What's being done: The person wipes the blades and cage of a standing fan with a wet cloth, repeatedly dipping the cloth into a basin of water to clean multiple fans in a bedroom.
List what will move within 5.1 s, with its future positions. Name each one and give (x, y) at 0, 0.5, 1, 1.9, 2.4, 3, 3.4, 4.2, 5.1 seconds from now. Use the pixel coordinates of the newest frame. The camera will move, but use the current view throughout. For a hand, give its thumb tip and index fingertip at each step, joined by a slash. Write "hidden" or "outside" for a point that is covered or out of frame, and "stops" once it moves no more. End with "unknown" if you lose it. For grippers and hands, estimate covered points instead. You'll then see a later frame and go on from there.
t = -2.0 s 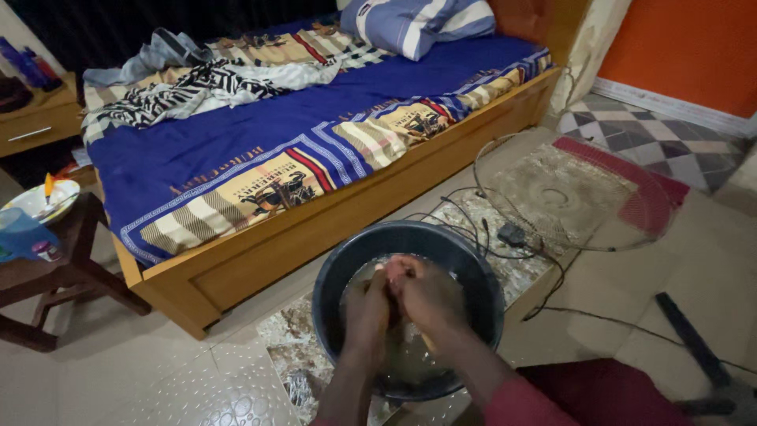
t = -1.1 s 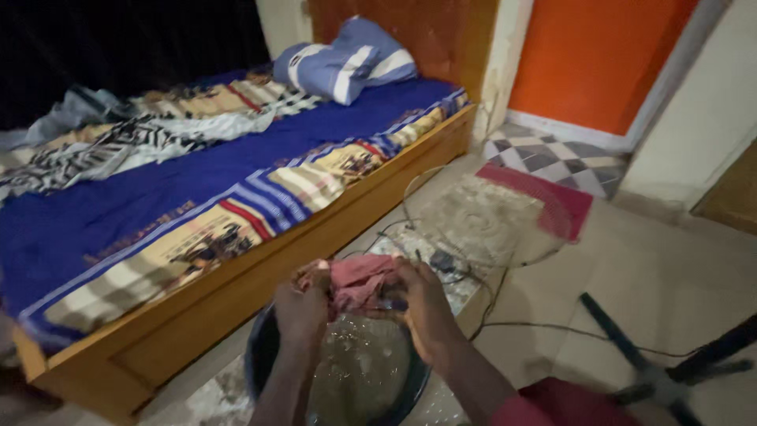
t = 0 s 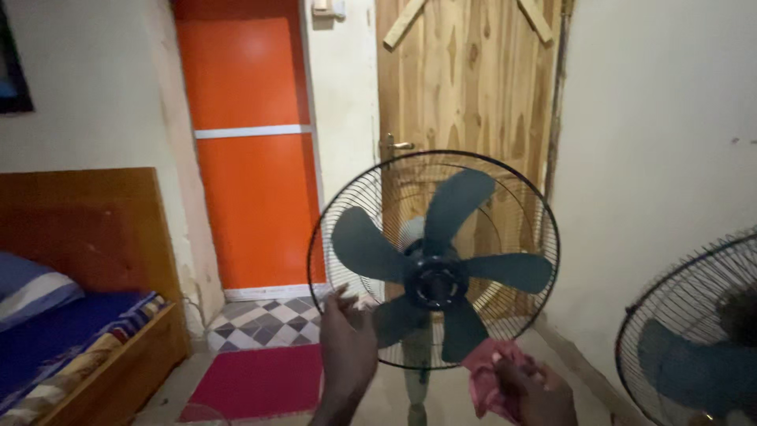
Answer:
pink cleaning cloth: (493, 376) (439, 282) (386, 271) (381, 268) (336, 267) (425, 329) (392, 325) (364, 357) (393, 396)
standing fan with exposed blades: (433, 275) (425, 252) (414, 257) (412, 255) (399, 254) (408, 252) stops
left hand: (370, 301)/(345, 288) (335, 255)/(336, 253) (338, 272)/(348, 274) (333, 275)/(343, 257) (335, 297)/(352, 279) (339, 290)/(338, 282) (336, 294)/(337, 305) (349, 320)/(338, 337) (375, 374)/(363, 369)
right hand: (497, 357)/(498, 361) (435, 274)/(461, 260) (386, 283)/(396, 253) (382, 257)/(401, 248) (346, 272)/(334, 245) (438, 315)/(429, 304) (418, 292)/(409, 292) (379, 312)/(371, 305) (409, 369)/(392, 367)

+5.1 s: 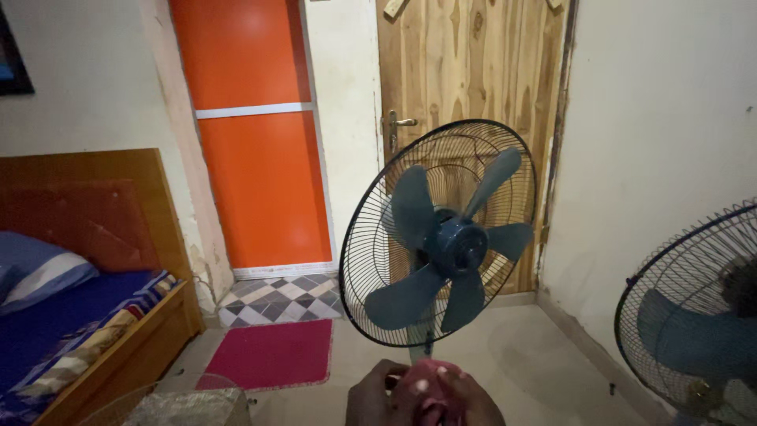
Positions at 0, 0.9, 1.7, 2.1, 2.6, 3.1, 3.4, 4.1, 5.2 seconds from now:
pink cleaning cloth: (429, 393) (453, 330) (452, 345) (447, 320) (414, 343) (445, 344) (446, 293) (415, 376) (463, 272)
left hand: (413, 371)/(399, 366) (401, 330)/(404, 336) (397, 319)/(391, 296) (375, 317)/(387, 303) (376, 315)/(382, 301) (380, 313)/(389, 304) (372, 293)/(385, 298) (379, 315)/(382, 305) (371, 259)/(366, 244)
right hand: (444, 365)/(425, 362) (537, 293)/(511, 282) (468, 315)/(446, 306) (457, 290)/(448, 286) (430, 320)/(417, 316) (449, 328)/(445, 328) (410, 314)/(417, 294) (421, 348)/(419, 343) (467, 283)/(479, 260)

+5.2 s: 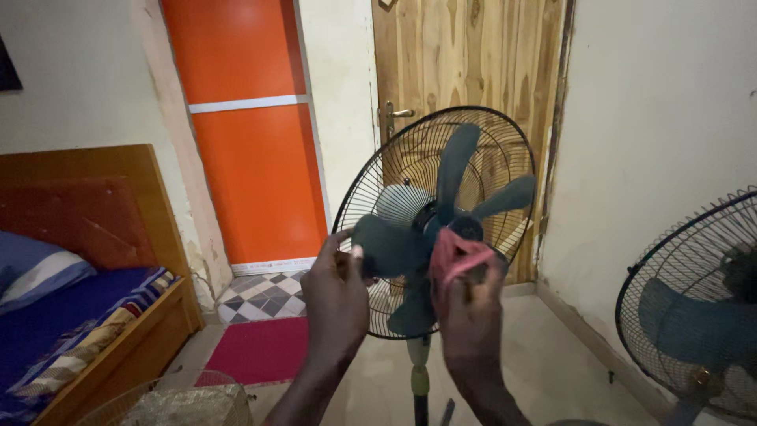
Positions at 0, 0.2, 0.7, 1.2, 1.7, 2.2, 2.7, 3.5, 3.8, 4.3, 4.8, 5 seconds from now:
pink cleaning cloth: (454, 260) (418, 223) (437, 268) (432, 248) (448, 276) (449, 276) (423, 264) (389, 240) (406, 262) (444, 312) (426, 315) (421, 308)
left hand: (358, 249)/(354, 233) (361, 257)/(357, 246) (357, 262)/(355, 246) (353, 268)/(348, 248) (353, 272)/(346, 252) (347, 272)/(342, 253) (358, 277)/(354, 255) (359, 262)/(377, 263) (368, 250)/(373, 268) (361, 280)/(356, 262) (364, 291)/(367, 294) (368, 298)/(368, 305)
right hand: (458, 272)/(470, 248) (406, 259)/(414, 230) (400, 309)/(416, 271) (420, 293)/(429, 243) (448, 256)/(456, 222) (450, 247)/(439, 221) (420, 281)/(419, 251) (355, 312)/(369, 247) (398, 321)/(390, 267) (445, 312)/(442, 292) (451, 272)/(444, 269) (438, 279)/(428, 269)

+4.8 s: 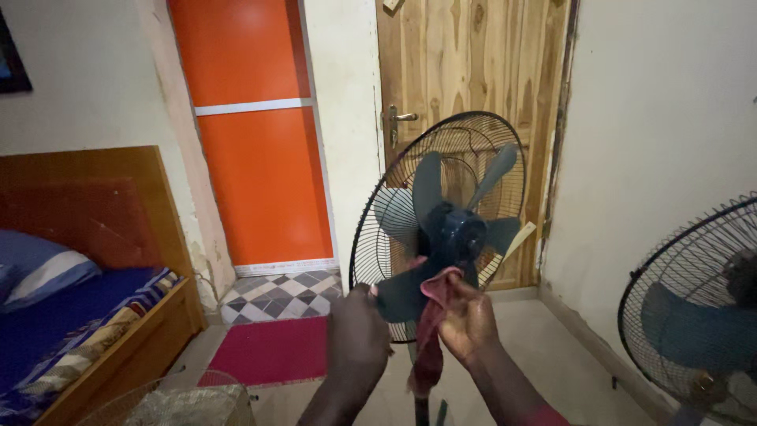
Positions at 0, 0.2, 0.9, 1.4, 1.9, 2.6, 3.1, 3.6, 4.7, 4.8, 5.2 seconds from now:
pink cleaning cloth: (432, 317) (426, 310) (421, 327) (433, 336) (478, 241) (427, 321) (408, 331) (464, 268) (441, 338) (436, 333) (419, 330)
left hand: (371, 293)/(373, 295) (374, 300)/(374, 307) (402, 291)/(374, 284) (405, 223)/(394, 218) (395, 251)/(390, 246) (377, 261)/(369, 271) (372, 281)/(366, 291) (371, 284)/(370, 290) (382, 289)/(386, 314) (384, 294)/(388, 319) (393, 310)/(390, 335)
right hand: (456, 275)/(449, 272) (444, 281)/(433, 272) (407, 326)/(397, 323) (442, 318)/(433, 319) (477, 243)/(476, 236) (448, 284)/(444, 275) (416, 301)/(413, 297) (458, 280)/(455, 272) (462, 308)/(456, 299) (463, 296)/(457, 290) (429, 309)/(407, 296)

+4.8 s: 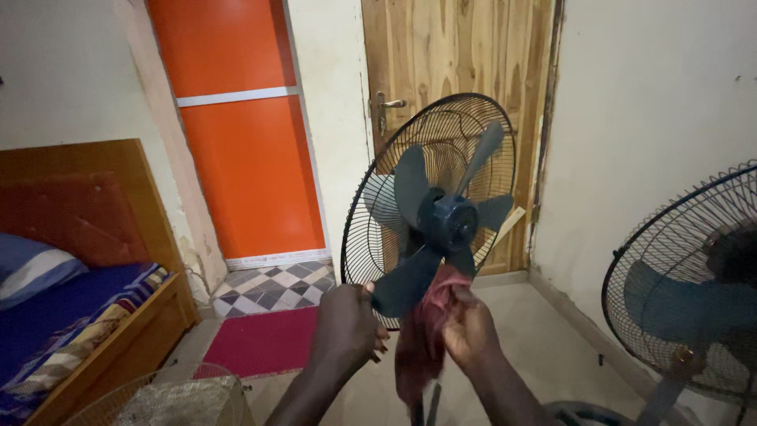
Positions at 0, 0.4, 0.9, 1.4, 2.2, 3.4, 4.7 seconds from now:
pink cleaning cloth: (428, 322) (411, 319) (421, 324) (455, 294) (470, 244) (465, 222) (437, 260)
left hand: (375, 284)/(380, 309) (384, 299)/(382, 325) (414, 268)/(387, 276) (385, 247)/(378, 255) (370, 263)/(362, 245) (352, 262)/(354, 201) (366, 255)/(371, 247)
right hand: (455, 285)/(450, 279) (421, 298)/(399, 286) (407, 332)/(399, 324) (464, 273)/(455, 269) (459, 257)/(460, 236) (464, 235)/(460, 220) (432, 287)/(434, 243)

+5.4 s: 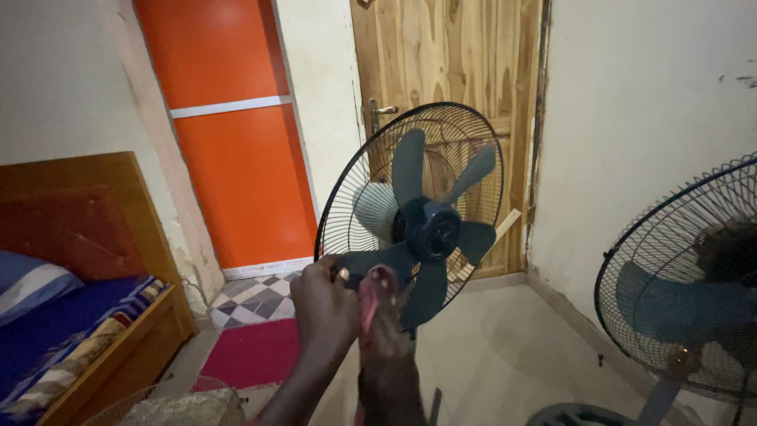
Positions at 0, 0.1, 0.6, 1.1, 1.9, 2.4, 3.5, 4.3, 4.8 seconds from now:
pink cleaning cloth: (374, 298) (383, 298) (411, 279) (432, 307) (366, 315) (384, 283) (391, 342) (401, 297) (430, 292)
left hand: (345, 275)/(345, 267) (342, 277)/(346, 266) (342, 282)/(343, 268) (343, 284)/(354, 273) (332, 267)/(357, 295) (338, 265)/(358, 308) (340, 306)/(337, 262) (375, 300)/(357, 284) (413, 284)/(410, 284)
right hand: (368, 332)/(366, 296) (383, 317)/(381, 289) (408, 316)/(407, 288) (444, 286)/(434, 285) (375, 338)/(365, 316) (371, 345)/(358, 294) (363, 302)/(359, 281) (415, 262)/(414, 254) (458, 269)/(438, 258)

